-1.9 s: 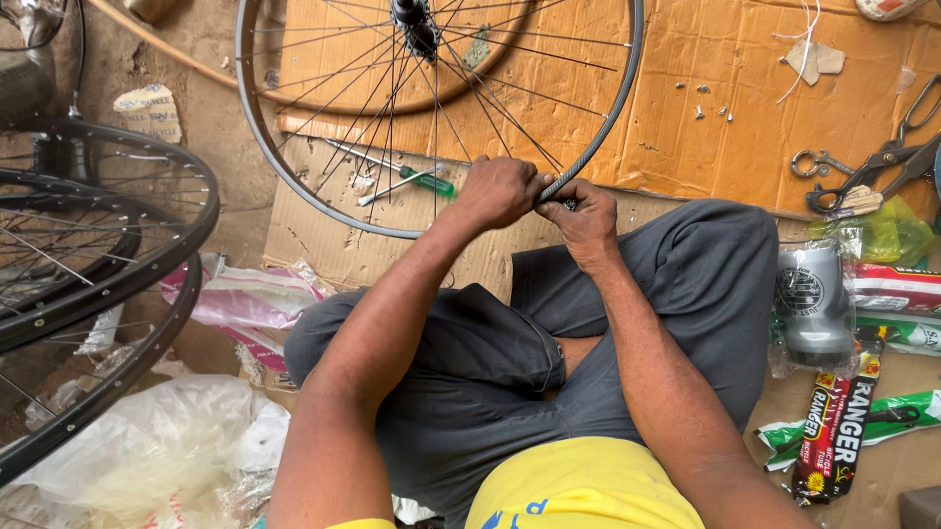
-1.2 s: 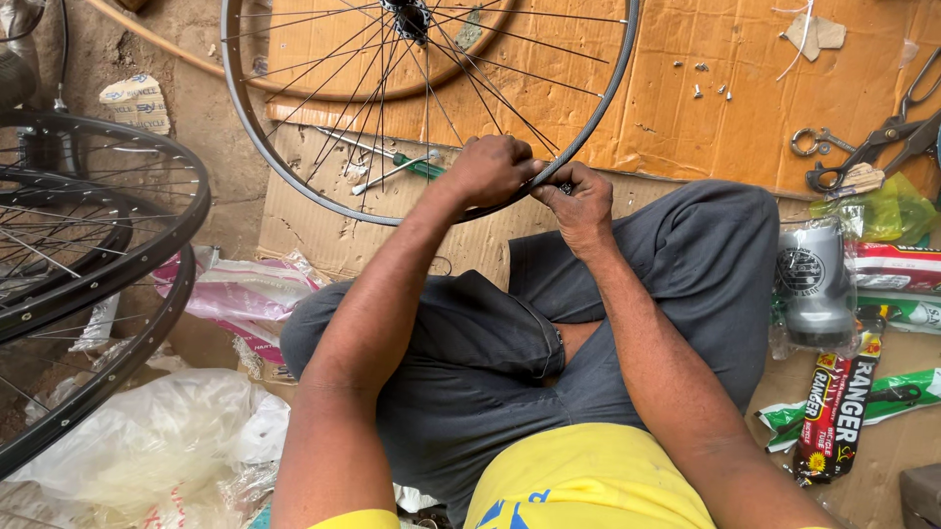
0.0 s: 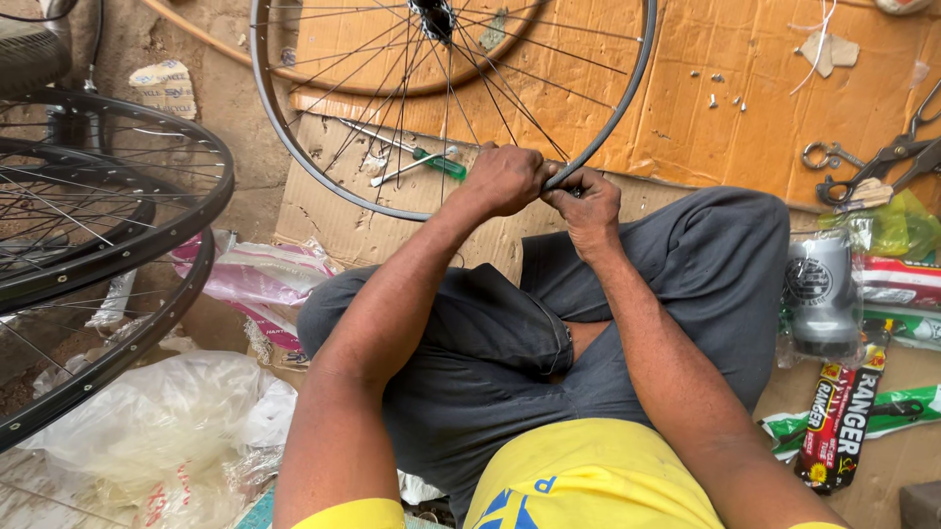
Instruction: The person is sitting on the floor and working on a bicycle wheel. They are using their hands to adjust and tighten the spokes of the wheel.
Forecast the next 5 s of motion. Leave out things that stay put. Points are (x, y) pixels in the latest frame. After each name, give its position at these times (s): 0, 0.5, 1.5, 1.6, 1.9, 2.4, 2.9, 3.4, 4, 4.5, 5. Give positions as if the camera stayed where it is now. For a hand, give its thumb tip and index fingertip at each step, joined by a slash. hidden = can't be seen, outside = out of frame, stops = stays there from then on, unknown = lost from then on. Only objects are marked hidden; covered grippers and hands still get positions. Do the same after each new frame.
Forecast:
black spoked bicycle wheel: (445, 21) (445, 15) (443, 28) (453, 25) (460, 33) (458, 33) (453, 22) (443, 23) stops
handful of small silver spoke nipples: (578, 191) hidden hidden (609, 176) (607, 183) (597, 192) (598, 177) hidden hidden hidden hidden
left hand: (547, 167)/(528, 180) (548, 183)/(539, 184) (513, 188)/(498, 195) (491, 173)/(488, 177) (527, 187)/(522, 196) (547, 168)/(537, 168) (548, 170)/(551, 170) (550, 152)/(543, 165) (552, 149)/(549, 161) (547, 144)/(543, 162) (546, 147)/(540, 162)
right hand: (542, 192)/(548, 186) (544, 200)/(546, 196) (553, 203)/(556, 197) (613, 165)/(610, 155) (607, 165)/(603, 160) (601, 168)/(601, 168) (610, 155)/(608, 153) (568, 179)/(570, 173) (551, 170)/(562, 168) (548, 168)/(556, 166) (545, 169)/(557, 163)

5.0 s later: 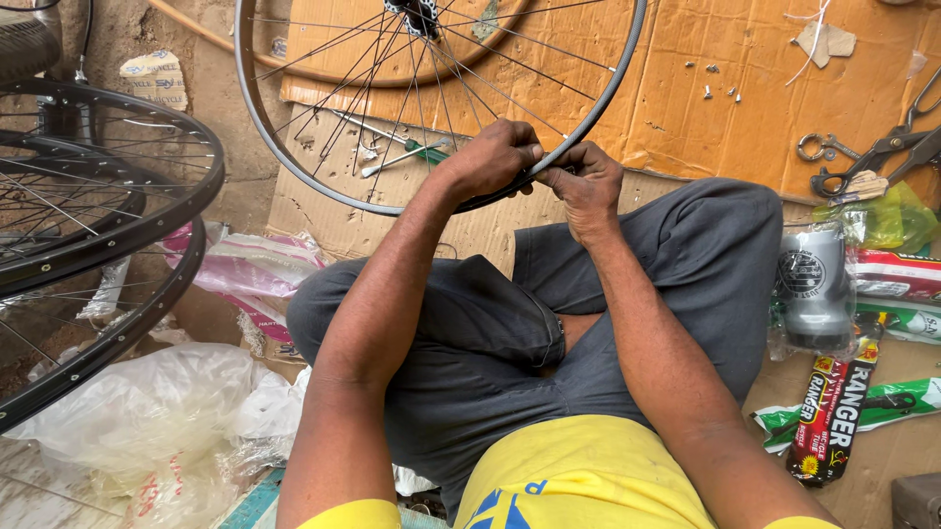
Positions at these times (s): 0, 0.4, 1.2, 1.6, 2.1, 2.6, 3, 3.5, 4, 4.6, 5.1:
black spoked bicycle wheel: (432, 19) (434, 16) (433, 14) (425, 12) (440, 17) (428, 27) (471, 26) (466, 58) (457, 50) (435, 60) (418, 42)
left hand: (540, 148)/(534, 162) (551, 143)/(537, 165) (541, 146)/(517, 165) (548, 151)/(540, 155) (549, 144)/(527, 169) (532, 214)/(517, 215) (515, 248)/(504, 236) (499, 248)/(509, 227) (452, 250)/(446, 254) (489, 129)/(452, 123) (460, 85)/(474, 93)
right hand: (539, 170)/(552, 163) (538, 171)/(550, 163) (538, 179)/(546, 169) (536, 177)/(545, 165) (543, 180)/(552, 171) (534, 231)/(545, 242) (585, 170)/(598, 163) (580, 168)/(587, 168) (579, 174)/(587, 170) (516, 142)/(522, 135) (492, 61)/(492, 71)

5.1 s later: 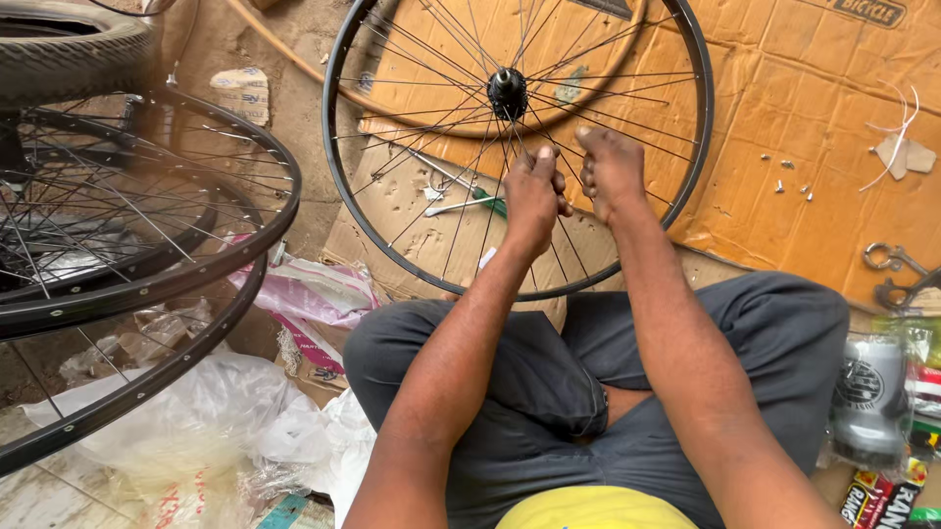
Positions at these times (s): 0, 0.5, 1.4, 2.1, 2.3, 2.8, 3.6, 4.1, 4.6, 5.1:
black spoked bicycle wheel: (515, 106) (516, 112) (509, 119) (536, 118) (531, 117) (531, 120) (537, 116) (543, 113) (535, 109) (532, 111)
handful of small silver spoke nipples: hidden hidden (668, 237) hidden hidden hidden hidden hidden hidden (645, 277)
left hand: (548, 153)/(558, 160) (551, 166)/(552, 158) (592, 238)/(572, 222) (605, 243)/(592, 244) (612, 245)/(596, 249) (616, 242)/(601, 249) (617, 243)/(601, 249) (608, 250)/(593, 244) (622, 261)/(608, 259) (616, 246)/(594, 247)
right hand: (581, 134)/(577, 142) (578, 75)/(572, 56) (671, 237)/(667, 224) (620, 286)/(618, 278) (614, 281)/(620, 275) (614, 271)/(620, 271) stops

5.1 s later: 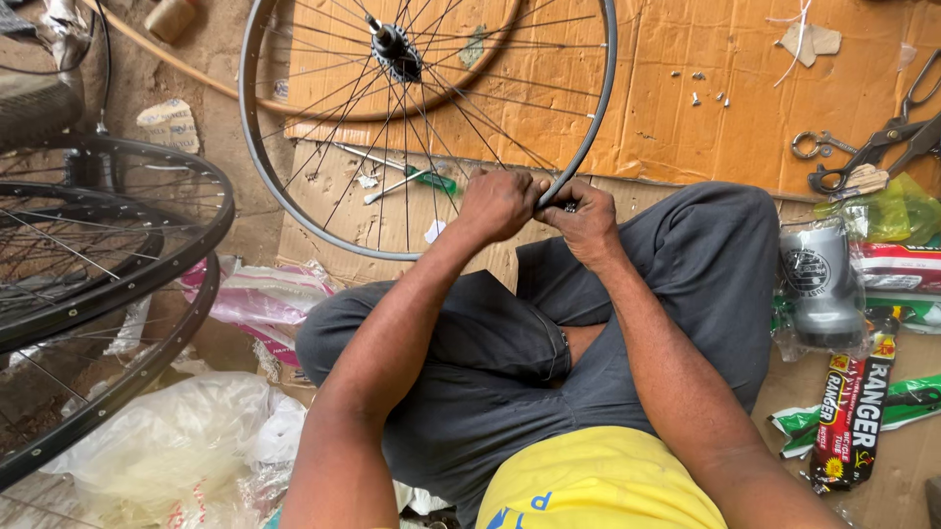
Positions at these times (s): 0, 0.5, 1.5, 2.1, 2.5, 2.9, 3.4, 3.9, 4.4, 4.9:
black spoked bicycle wheel: (418, 65) (412, 55) (417, 68) (405, 78) (421, 78) (413, 83) (417, 94) (428, 67) (411, 53) (409, 62)
left hand: (536, 183)/(519, 191) (537, 187)/(523, 192) (530, 188)/(516, 192) (483, 219)/(470, 220) (520, 205)/(507, 202) (544, 194)/(546, 192) (544, 203)/(545, 202) (535, 204)/(525, 213) (527, 175)/(523, 187) (529, 175)/(527, 188)
right hand: (536, 211)/(542, 205) (537, 209)/(540, 203) (534, 208)/(537, 206) (576, 182)/(573, 177) (578, 167)/(568, 158) (586, 163)/(585, 163) (517, 161)/(527, 154) (532, 127)/(543, 127) (547, 210)/(545, 203) (535, 196)/(540, 194)

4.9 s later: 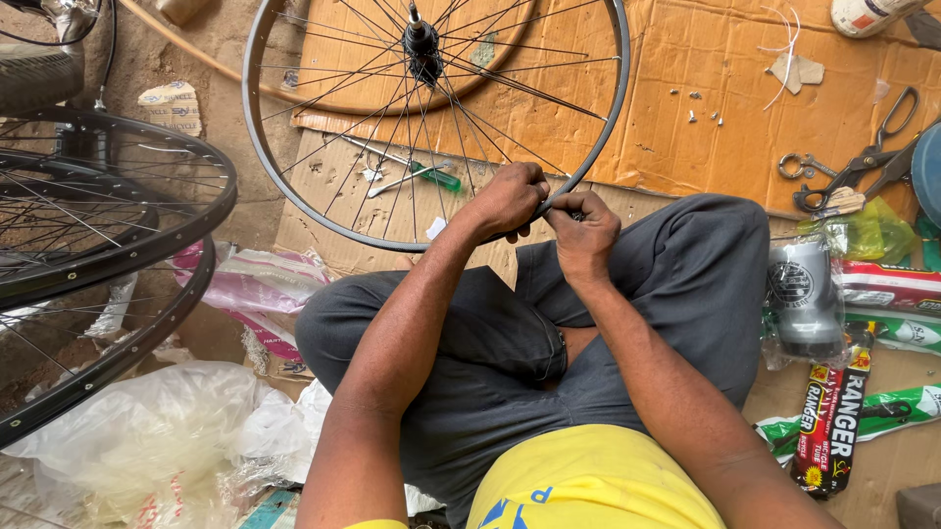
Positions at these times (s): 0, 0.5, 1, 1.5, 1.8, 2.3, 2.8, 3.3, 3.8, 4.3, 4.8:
black spoked bicycle wheel: (432, 65) (441, 74) (439, 68) (435, 79) (436, 81) (429, 70) (438, 69) (444, 72) (441, 83) (425, 78) (412, 71)
left hand: (545, 182)/(541, 195) (551, 193)/(545, 205) (551, 186)/(548, 195) (542, 182)/(524, 193) (540, 182)/(523, 196) (549, 193)/(542, 195) (548, 194)/(540, 193) (549, 188)/(530, 210) (496, 236)/(482, 243) (459, 134)/(430, 140) (446, 95)/(446, 98)
right hand: (548, 204)/(553, 201) (551, 209)/(559, 207) (543, 207)/(548, 201) (541, 213)/(545, 207) (542, 213)/(544, 206) (544, 205)/(546, 205) (550, 206)/(551, 204) (551, 208)/(553, 207) (596, 178)/(597, 184) (561, 154)/(567, 152) (464, 71)/(467, 64)

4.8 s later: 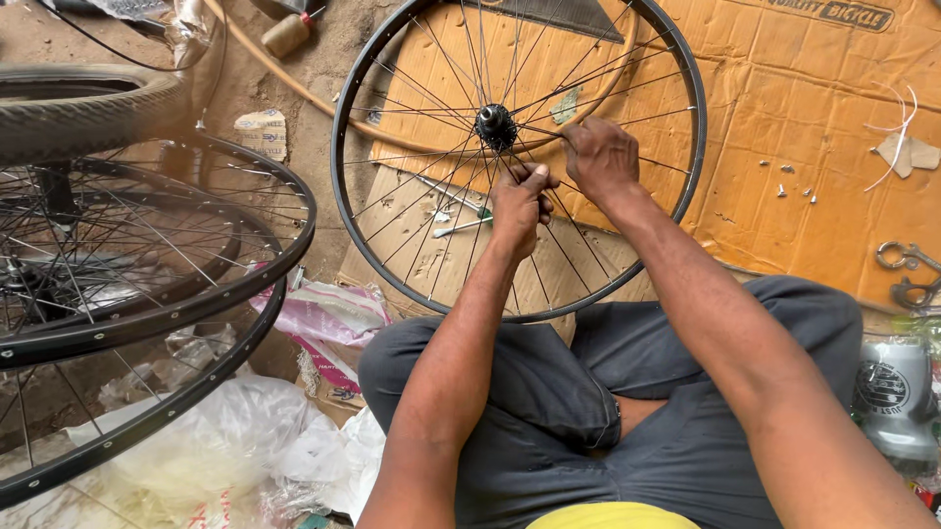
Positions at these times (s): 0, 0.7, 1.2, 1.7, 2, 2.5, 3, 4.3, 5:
black spoked bicycle wheel: (513, 135) (514, 160) (523, 166) (534, 175) (548, 185) (525, 154) stops
handful of small silver spoke nipples: hidden hidden hidden (651, 310) (669, 323) (638, 312) (664, 308) hidden hidden
left hand: (545, 163)/(542, 164) (546, 172)/(544, 169) (556, 203)/(547, 181) (588, 308)/(578, 301) (624, 305)/(609, 300) (628, 267)/(612, 264) (631, 264)/(615, 258) (635, 290)/(630, 285) (643, 287)/(630, 282)
right hand: (566, 141)/(570, 134) (568, 253)/(583, 260) (580, 286)/(581, 281) (665, 302)/(654, 288) (686, 304)/(678, 299) (645, 301)/(643, 293) (635, 297)/(640, 297) (639, 303)/(646, 296) (645, 300)/(647, 296)

